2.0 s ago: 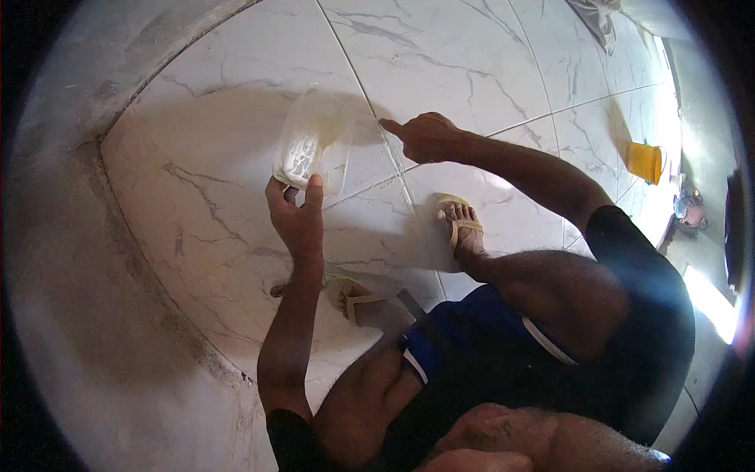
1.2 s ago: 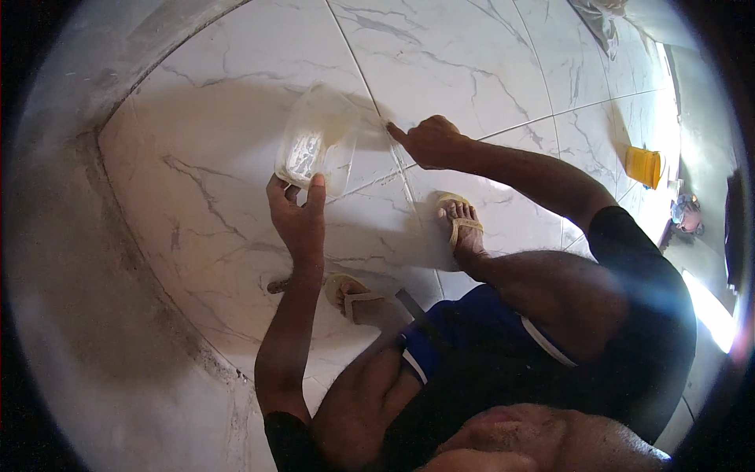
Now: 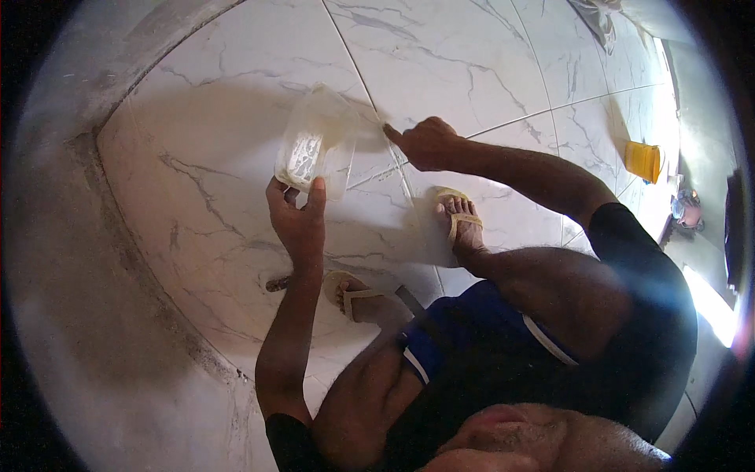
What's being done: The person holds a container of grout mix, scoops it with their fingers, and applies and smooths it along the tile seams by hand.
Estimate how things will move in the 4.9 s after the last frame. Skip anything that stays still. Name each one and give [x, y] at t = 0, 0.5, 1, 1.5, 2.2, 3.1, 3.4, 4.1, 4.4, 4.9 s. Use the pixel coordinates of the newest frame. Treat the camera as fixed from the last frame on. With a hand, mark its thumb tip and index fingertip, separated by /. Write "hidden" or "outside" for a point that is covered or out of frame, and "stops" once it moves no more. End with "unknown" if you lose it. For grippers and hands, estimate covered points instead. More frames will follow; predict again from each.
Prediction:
clear plastic grout container: [316, 144] [317, 142] [319, 142] [318, 141] [344, 138] [330, 139] stops
left hand: [319, 181]/[288, 171] [316, 182]/[289, 172] [317, 183]/[288, 173] [316, 184]/[288, 175] [343, 180]/[310, 165] [329, 178]/[299, 168] stops
right hand: [412, 150]/[387, 122] [416, 145]/[397, 118] [414, 133]/[391, 113] [413, 129]/[390, 105] [394, 148]/[361, 128] [426, 137]/[397, 110] [424, 134]/[396, 110] [419, 129]/[391, 104] [420, 129]/[395, 107] [417, 122]/[391, 98]

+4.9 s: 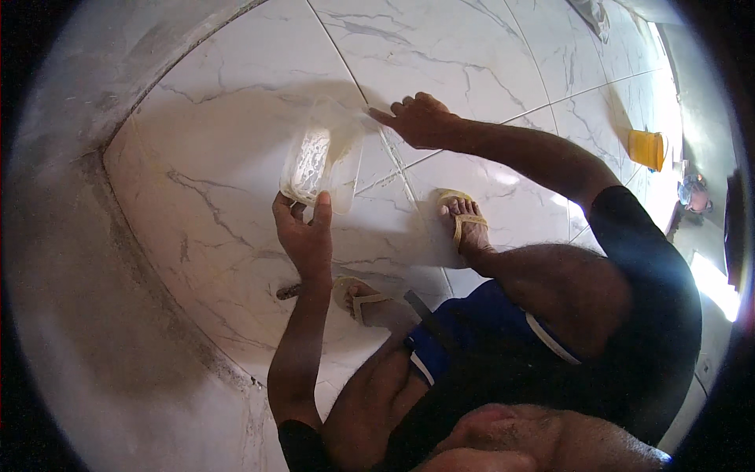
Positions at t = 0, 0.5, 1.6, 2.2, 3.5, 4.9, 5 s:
right hand: [405, 131]/[378, 109] [398, 135]/[378, 106] [424, 167]/[391, 145] [418, 171]/[383, 148] [398, 160]/[382, 115] [403, 146]/[384, 111] [398, 139]/[382, 105]

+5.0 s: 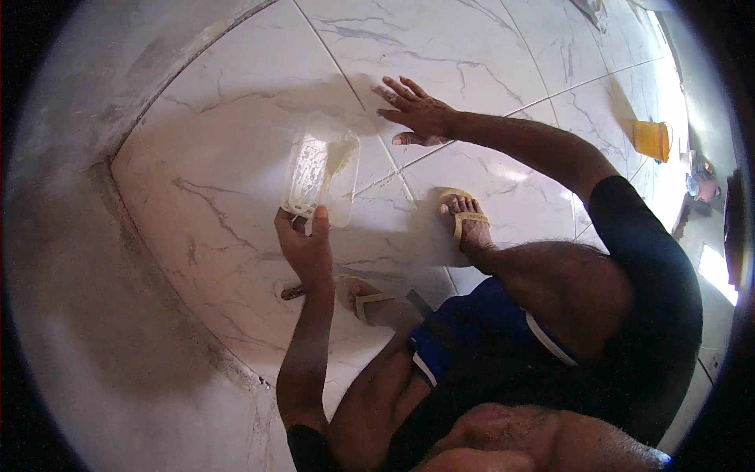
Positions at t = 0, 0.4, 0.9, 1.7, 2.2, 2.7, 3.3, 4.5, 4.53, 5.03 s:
clear plastic grout container: [320, 173] [330, 165] [328, 158] [320, 164] stops
left hand: [320, 209]/[294, 202] [330, 205]/[300, 193] [329, 197]/[298, 187] [317, 203]/[292, 195] stops
right hand: [393, 145]/[377, 112] [389, 152]/[353, 142] [385, 156]/[355, 135] [394, 126]/[367, 106] [394, 125]/[369, 110] [402, 124]/[374, 110] [390, 111]/[364, 93] [403, 118]/[371, 105] [405, 119]/[372, 107] [404, 121]/[378, 114]

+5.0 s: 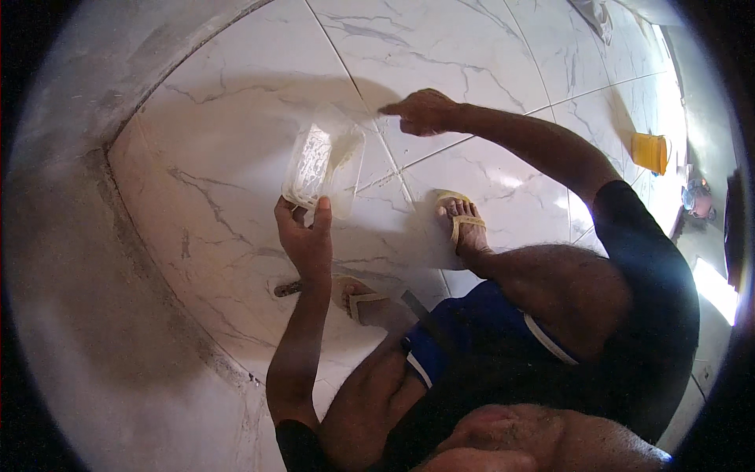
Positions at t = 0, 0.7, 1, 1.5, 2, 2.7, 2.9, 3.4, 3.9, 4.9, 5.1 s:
left hand: [325, 200]/[296, 190] [324, 200]/[296, 191] [324, 199]/[295, 190] [323, 198]/[295, 188] [325, 197]/[296, 188] [323, 197]/[294, 187] [323, 198]/[295, 188] [321, 196]/[293, 187] [320, 196]/[292, 188] [308, 196]/[286, 191] [311, 194]/[288, 190]
right hand: [407, 122]/[381, 113] [395, 107]/[368, 92] [403, 118]/[377, 105] [399, 109]/[371, 102] [403, 115]/[374, 100] [397, 111]/[371, 99] [398, 108]/[371, 96] [400, 107]/[373, 107] [393, 105]/[363, 106] [404, 110]/[376, 110] [422, 148]/[395, 151]

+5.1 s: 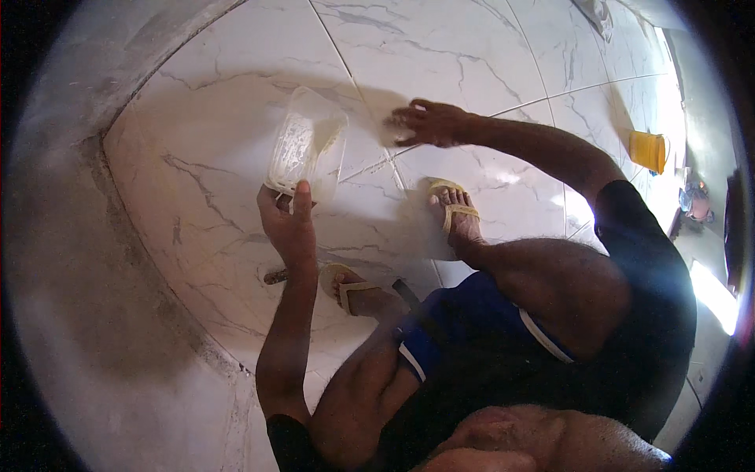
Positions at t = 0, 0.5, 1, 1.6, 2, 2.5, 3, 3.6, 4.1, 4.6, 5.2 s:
left hand: [302, 184]/[279, 179] [312, 184]/[283, 175] [308, 185]/[280, 178] [309, 186]/[281, 177] [310, 183]/[282, 175] [311, 183]/[282, 174] [310, 181]/[282, 174] [310, 183]/[280, 175] [313, 183]/[281, 173] [332, 186]/[296, 170] [316, 188]/[280, 176]
right hand: [421, 139]/[393, 141] [381, 135]/[347, 121] [406, 126]/[380, 112] [410, 150]/[388, 132] [392, 136]/[372, 111] [410, 161]/[386, 135] [404, 158]/[383, 132] [409, 150]/[403, 139] [389, 152]/[362, 127] [377, 158]/[341, 128] [425, 179]/[403, 155]

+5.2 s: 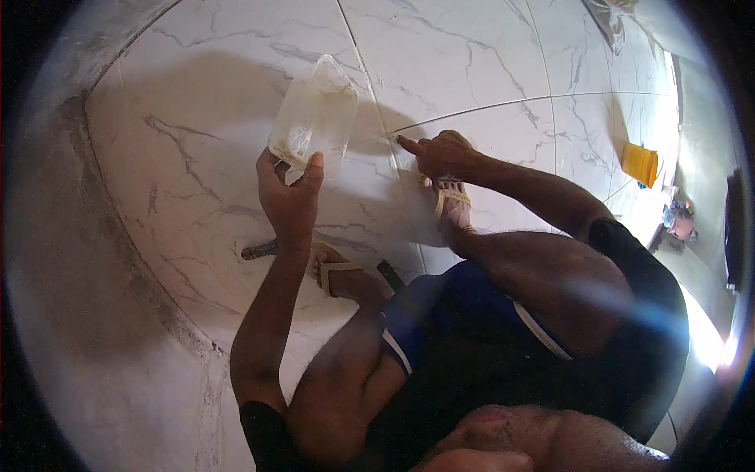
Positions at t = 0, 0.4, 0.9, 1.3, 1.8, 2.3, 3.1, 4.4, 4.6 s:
clear plastic grout container: [314, 118] [316, 117] [317, 116] [318, 116] [320, 116] [320, 117] [333, 119] [248, 69] [252, 69]
left hand: [318, 158]/[282, 144] [320, 158]/[284, 142] [321, 158]/[286, 142] [322, 157]/[288, 142] [323, 158]/[289, 142] [323, 159]/[287, 144] [340, 161]/[305, 143] [229, 107]/[227, 103] [233, 107]/[228, 101]
right hand: [424, 163]/[404, 138] [428, 155]/[405, 130] [425, 157]/[399, 132] [426, 157]/[404, 129] [427, 153]/[406, 127] [425, 157]/[406, 133] [394, 125]/[360, 98] [388, 71]/[369, 48] [389, 71]/[368, 49]

